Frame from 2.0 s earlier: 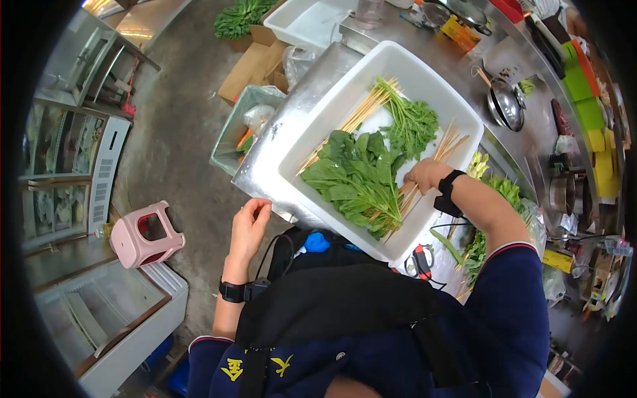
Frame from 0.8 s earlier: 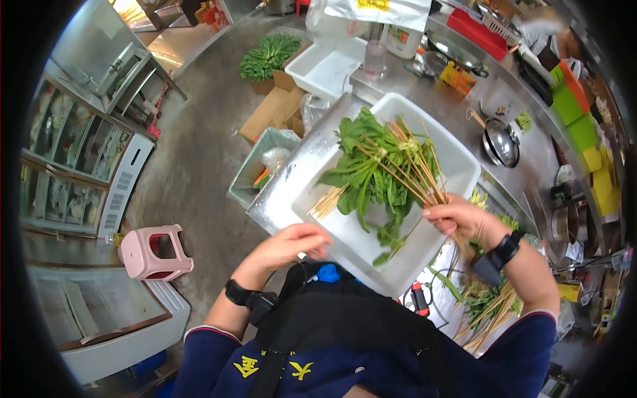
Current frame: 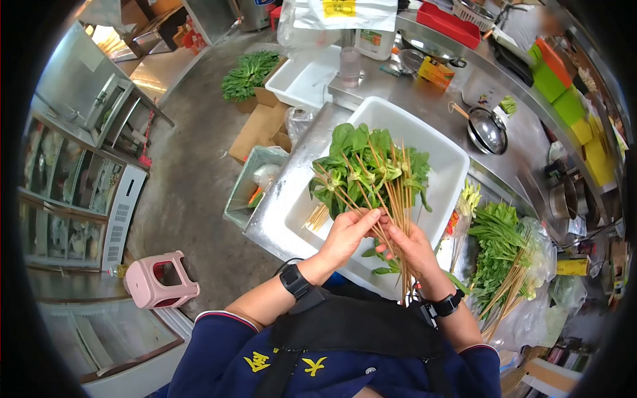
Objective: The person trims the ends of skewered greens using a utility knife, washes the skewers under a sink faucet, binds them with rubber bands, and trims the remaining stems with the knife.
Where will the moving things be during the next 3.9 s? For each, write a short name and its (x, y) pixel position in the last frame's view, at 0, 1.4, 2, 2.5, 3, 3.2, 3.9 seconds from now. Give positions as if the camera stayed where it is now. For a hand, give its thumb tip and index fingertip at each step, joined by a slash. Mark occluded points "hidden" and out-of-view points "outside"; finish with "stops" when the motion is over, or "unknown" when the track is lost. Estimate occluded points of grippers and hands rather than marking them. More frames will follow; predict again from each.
bunch of skewered broad-leaf greens: (374, 183) (368, 162) (349, 169) (359, 166) (360, 157) (352, 161) (426, 126)
left hand: (374, 210)/(386, 211) (349, 180)/(365, 175) (362, 190)/(364, 196) (348, 186)/(360, 186) (357, 185)/(366, 178) (359, 186)/(367, 182) (335, 183)/(349, 182)
right hand: (391, 222)/(382, 218) (401, 179)/(394, 191) (373, 201)/(367, 200) (392, 186)/(387, 190) (377, 188)/(377, 184) (367, 194)/(365, 190) (428, 162)/(416, 161)

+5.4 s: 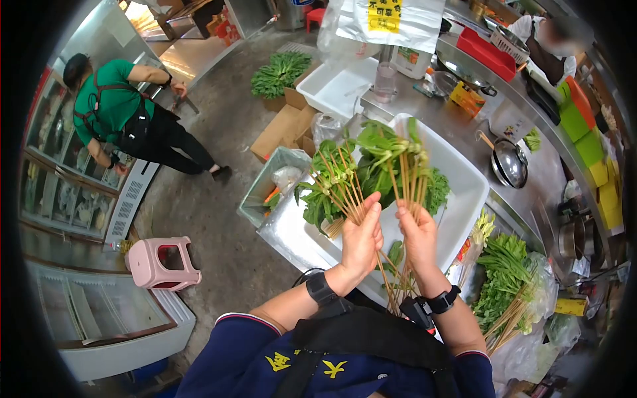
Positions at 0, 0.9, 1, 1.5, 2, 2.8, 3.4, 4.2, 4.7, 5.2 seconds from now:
bunch of skewered broad-leaf greens: (374, 179) (371, 182) (379, 181) (315, 184) (373, 182) (359, 172) (355, 180) (354, 184) (354, 185) (348, 186)
left hand: (376, 201)/(380, 195) (376, 203)/(381, 200) (374, 202)/(379, 200) (343, 190)/(355, 186) (351, 193)/(365, 192) (365, 192)/(375, 185) (376, 203)/(379, 201) (378, 207)/(377, 203) (384, 212)/(382, 200) (383, 214)/(378, 199)
right hand: (399, 209)/(396, 202) (394, 210)/(391, 203) (402, 207)/(398, 200) (463, 196)/(458, 186) (426, 200)/(419, 192) (390, 201)/(388, 195) (383, 215)/(380, 216) (392, 205)/(384, 195) (389, 199)/(377, 196) (383, 196)/(371, 197)

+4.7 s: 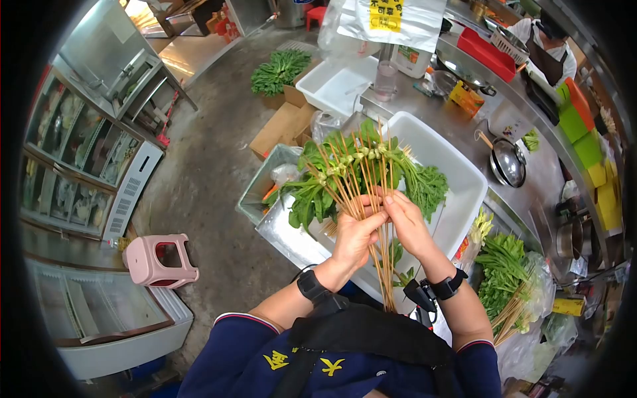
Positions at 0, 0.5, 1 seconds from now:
bunch of skewered broad-leaf greens: (354, 181) (348, 183) (322, 168)
left hand: (384, 209)/(382, 196) (384, 210)/(378, 196) (365, 187)/(354, 173)
right hand: (389, 196)/(377, 193) (383, 192)/(371, 194) (369, 248)/(375, 223)

